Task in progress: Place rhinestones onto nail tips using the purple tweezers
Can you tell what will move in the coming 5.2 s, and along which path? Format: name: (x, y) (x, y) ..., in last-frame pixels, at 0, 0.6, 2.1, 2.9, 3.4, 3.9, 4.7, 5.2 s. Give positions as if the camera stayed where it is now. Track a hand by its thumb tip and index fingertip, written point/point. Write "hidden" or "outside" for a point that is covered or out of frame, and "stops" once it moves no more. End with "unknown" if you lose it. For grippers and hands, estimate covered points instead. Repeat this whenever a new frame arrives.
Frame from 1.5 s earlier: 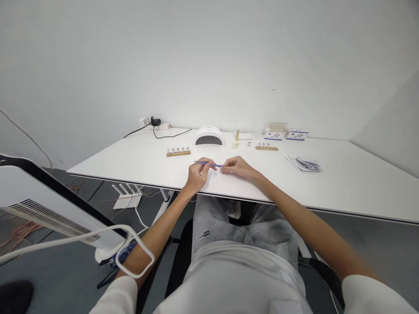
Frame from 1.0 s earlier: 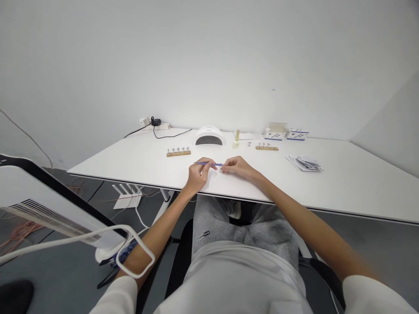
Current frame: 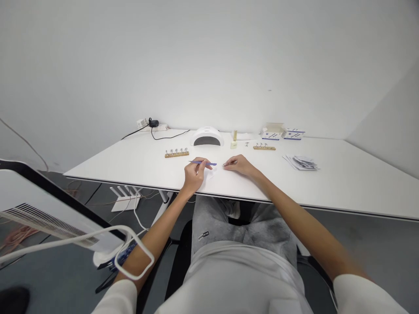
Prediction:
nail tip on small metal stand: (224, 167) (226, 168) (231, 167) (226, 166) (226, 167) (226, 167) (229, 164) (234, 164)
right hand: (224, 168)/(224, 166) (225, 169)/(225, 167) (233, 166)/(230, 165) (227, 166)/(225, 167) (226, 167)/(226, 168) (226, 167)/(225, 169) (229, 164)/(228, 163) (235, 165)/(233, 163)

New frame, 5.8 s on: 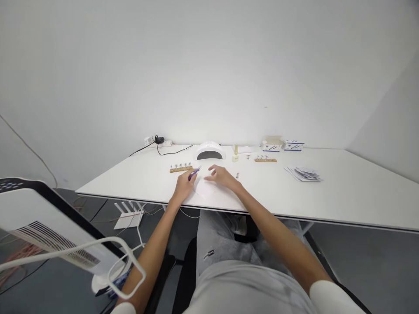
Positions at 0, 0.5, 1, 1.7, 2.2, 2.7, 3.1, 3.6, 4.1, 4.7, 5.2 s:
purple tweezers: (193, 174) (197, 180) (197, 182) (197, 182) (197, 182) (197, 182) (196, 181) (195, 180) (195, 176) (194, 177) (205, 179)
white rhinestone sheet: (206, 188) (210, 185) (210, 188) (210, 188) (210, 188) (210, 188) (210, 188) (210, 187) (215, 189) stops
left hand: (197, 173)/(199, 170) (200, 180)/(201, 181) (200, 181)/(201, 182) (200, 181)/(201, 182) (200, 181)/(201, 182) (200, 180)/(201, 181) (199, 180)/(201, 182) (199, 178)/(201, 179) (200, 175)/(200, 175) (200, 176)/(201, 176) (211, 178)/(212, 178)
right hand: (208, 178)/(210, 171) (211, 177)/(209, 178) (211, 176)/(212, 179) (211, 176)/(212, 178) (211, 176)/(212, 177) (211, 176)/(212, 178) (210, 176)/(213, 179) (212, 174)/(210, 176) (244, 166)/(235, 160) (238, 177)/(238, 176) (231, 176)/(231, 175)

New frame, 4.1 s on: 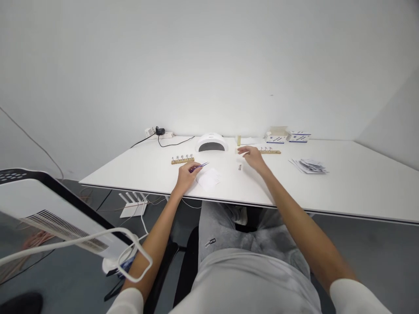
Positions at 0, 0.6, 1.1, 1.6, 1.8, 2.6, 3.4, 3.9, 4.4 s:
purple tweezers: (196, 167) (195, 169) (206, 171) (210, 176) (210, 176) (210, 177) (209, 176) (205, 165) (212, 168)
nail tip on small metal stand: (240, 167) (240, 169) (232, 168) (226, 173) stops
left hand: (201, 167)/(201, 167) (201, 167)/(201, 168) (212, 170)/(213, 170) (217, 176)/(218, 176) (217, 176)/(218, 176) (217, 176)/(218, 177) (216, 176)/(217, 177) (210, 166)/(208, 166) (214, 167)/(212, 166)
right hand: (246, 158)/(237, 151) (240, 169)/(240, 168) (233, 168)/(233, 167) (227, 173)/(226, 173) stops

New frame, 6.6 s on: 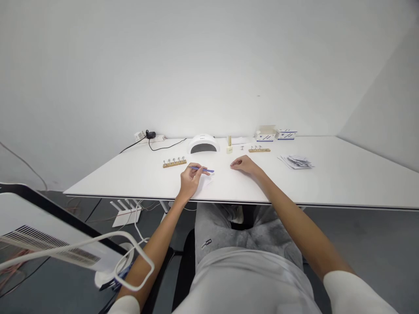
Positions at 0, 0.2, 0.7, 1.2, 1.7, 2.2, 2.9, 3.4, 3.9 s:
purple tweezers: (202, 169) (201, 169) (195, 167) (186, 165) (195, 174) stops
left hand: (203, 168)/(201, 168) (204, 167)/(201, 167) (192, 163)/(189, 159) (191, 163)/(191, 157) (198, 173)/(199, 175) stops
right hand: (231, 167)/(231, 166) (232, 167)/(231, 166) (244, 157)/(234, 154) (201, 182)/(204, 170) (208, 171)/(207, 171) (208, 171)/(206, 171) (208, 171)/(205, 170) stops

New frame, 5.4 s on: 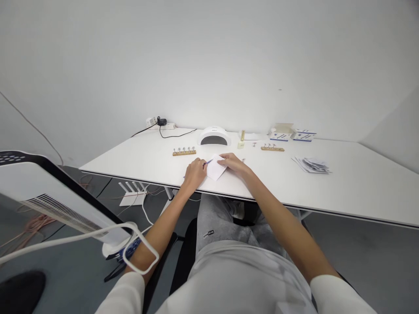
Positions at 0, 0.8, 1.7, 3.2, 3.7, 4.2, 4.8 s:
purple tweezers: (204, 165) (204, 165) (202, 163) (209, 178) (211, 166) (211, 169) (213, 171)
nail tip on small metal stand: (244, 160) (244, 160) (244, 160) (244, 160) (244, 162) (233, 169) (232, 171)
left hand: (206, 163)/(207, 165) (207, 164)/(207, 167) (207, 161)/(209, 163) (215, 178)/(223, 180) (219, 164)/(217, 164) (221, 167)/(218, 168) (225, 169)/(222, 172)
right hand: (218, 163)/(214, 161) (217, 163)/(213, 161) (218, 163)/(215, 163) (247, 165)/(243, 160) (242, 163)/(243, 162) (234, 169)/(233, 169) (233, 172)/(231, 171)

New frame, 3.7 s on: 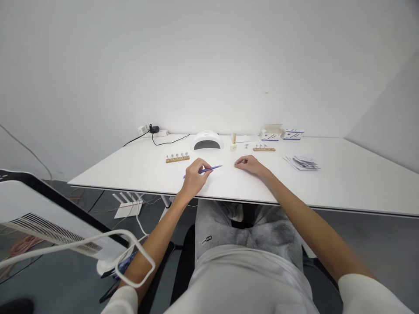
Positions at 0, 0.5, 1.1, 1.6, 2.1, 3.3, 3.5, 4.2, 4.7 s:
nail tip on small metal stand: (236, 165) (225, 172) (225, 175) (225, 175) (225, 175) (225, 173) (225, 174) (225, 177) (234, 166)
left hand: (211, 169)/(209, 169) (214, 172)/(211, 173) (218, 174)/(215, 176) (218, 175)/(215, 177) (214, 171)/(216, 169) (212, 163)/(206, 163) (213, 164)/(206, 164) (209, 163)/(204, 164) (201, 159)/(197, 161)
right hand: (235, 165)/(236, 164) (227, 173)/(226, 172) (226, 176)/(225, 175) (227, 176)/(225, 175) (227, 175)/(226, 174) (227, 175)/(225, 174) (227, 176)/(226, 175) (227, 177)/(226, 176) (234, 166)/(234, 165)

